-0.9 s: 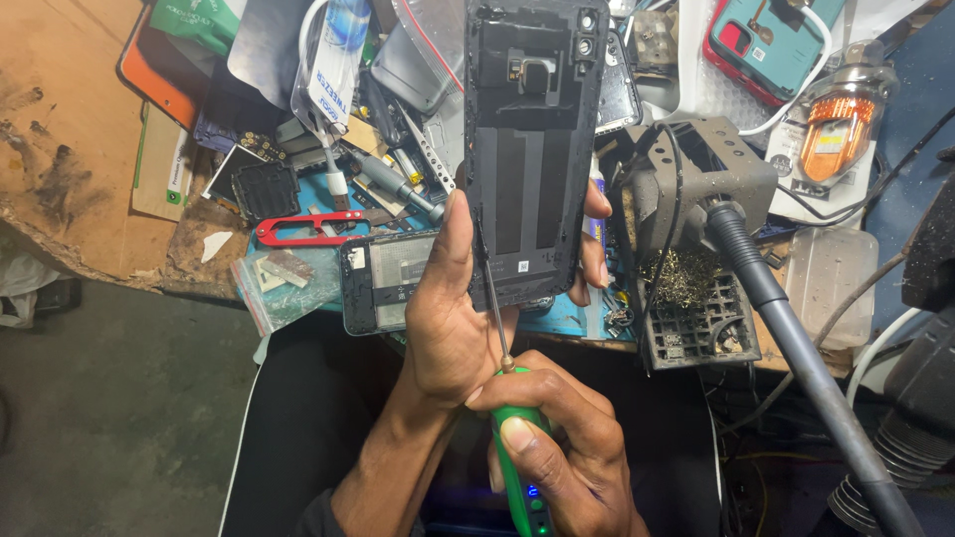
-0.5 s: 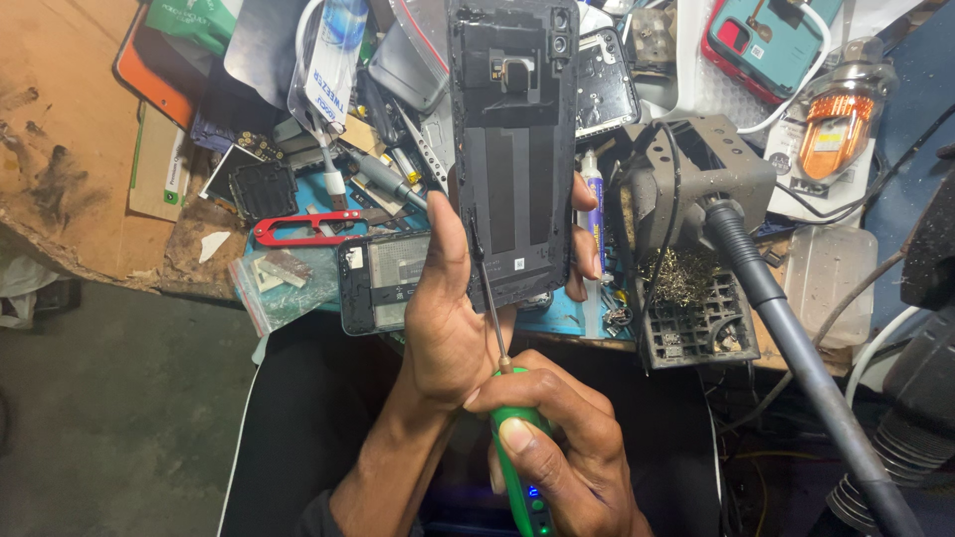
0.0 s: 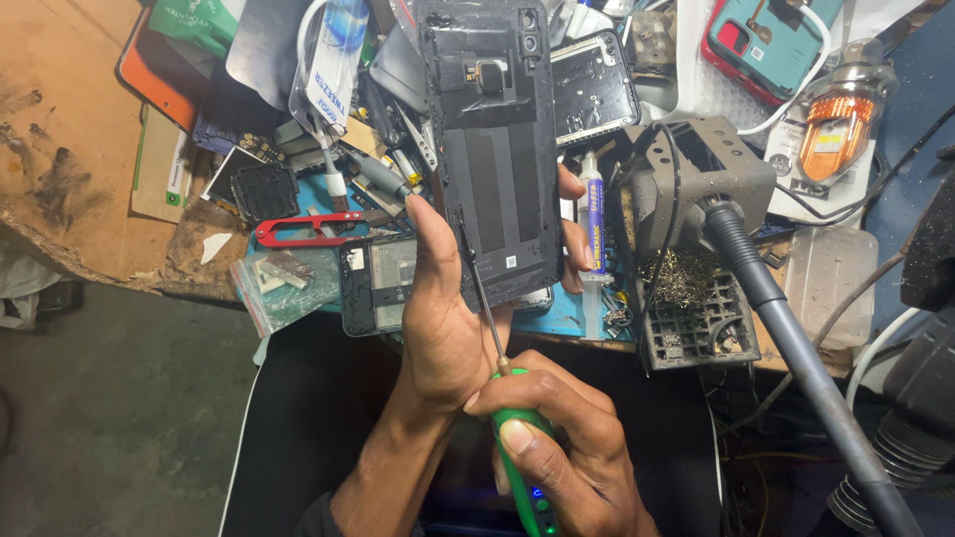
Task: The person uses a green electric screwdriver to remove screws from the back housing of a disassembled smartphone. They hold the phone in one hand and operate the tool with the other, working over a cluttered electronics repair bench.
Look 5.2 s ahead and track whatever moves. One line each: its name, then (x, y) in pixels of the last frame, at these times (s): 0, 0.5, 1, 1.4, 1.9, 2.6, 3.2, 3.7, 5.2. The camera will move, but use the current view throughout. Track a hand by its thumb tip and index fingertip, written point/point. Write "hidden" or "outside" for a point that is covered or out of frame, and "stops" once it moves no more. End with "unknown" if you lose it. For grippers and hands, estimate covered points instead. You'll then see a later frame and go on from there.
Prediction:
black smartphone back housing: (492, 149) (470, 142) (458, 138) (486, 144) (483, 141) (491, 146) (486, 142) (485, 143) (494, 145)
left hand: (396, 195)/(555, 209) (378, 189)/(530, 174) (366, 192)/(524, 170) (382, 197)/(548, 185) (385, 195)/(546, 184) (386, 194)/(551, 189) (387, 194)/(545, 183) (381, 194)/(538, 183) (391, 198)/(546, 183)

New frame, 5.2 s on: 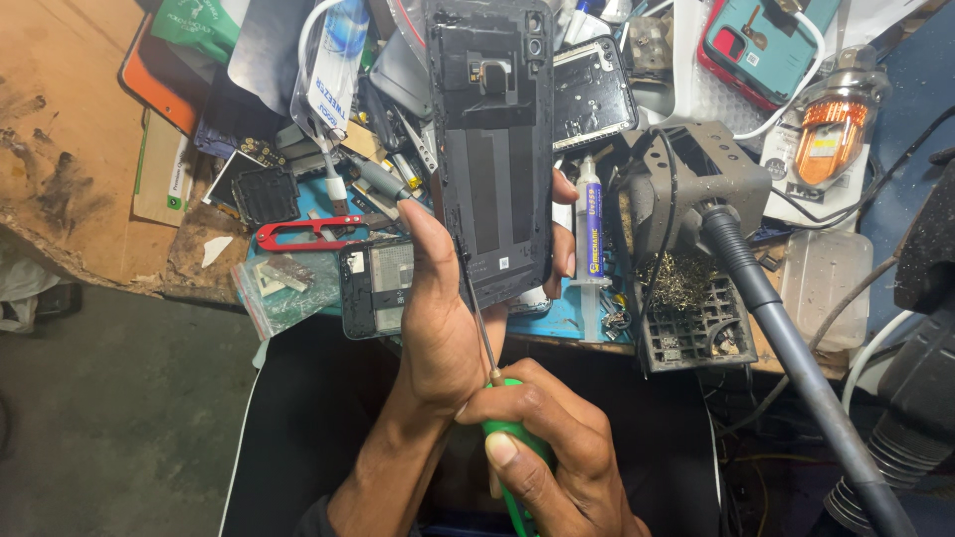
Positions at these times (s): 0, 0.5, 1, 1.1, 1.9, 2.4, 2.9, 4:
black smartphone back housing: (492, 149) (493, 149) (489, 150) (488, 150) (462, 154) (560, 188) (595, 178) (624, 181)
green electric screwdriver: (509, 430) (509, 431) (507, 434) (508, 435) (558, 394) (541, 397) (567, 379) (566, 384)
left hand: (390, 202)/(544, 187) (391, 199)/(547, 190) (387, 204)/(547, 188) (387, 204)/(547, 188) (397, 197)/(463, 163) (466, 226)/(517, 228) (529, 289)/(503, 252) (496, 265)/(501, 248)
right hand: (497, 439)/(469, 420) (495, 439)/(467, 419) (493, 442)/(465, 423) (495, 443)/(467, 420) (572, 397)/(543, 356) (539, 339)/(515, 317) (579, 310)/(543, 293) (592, 330)/(557, 302)

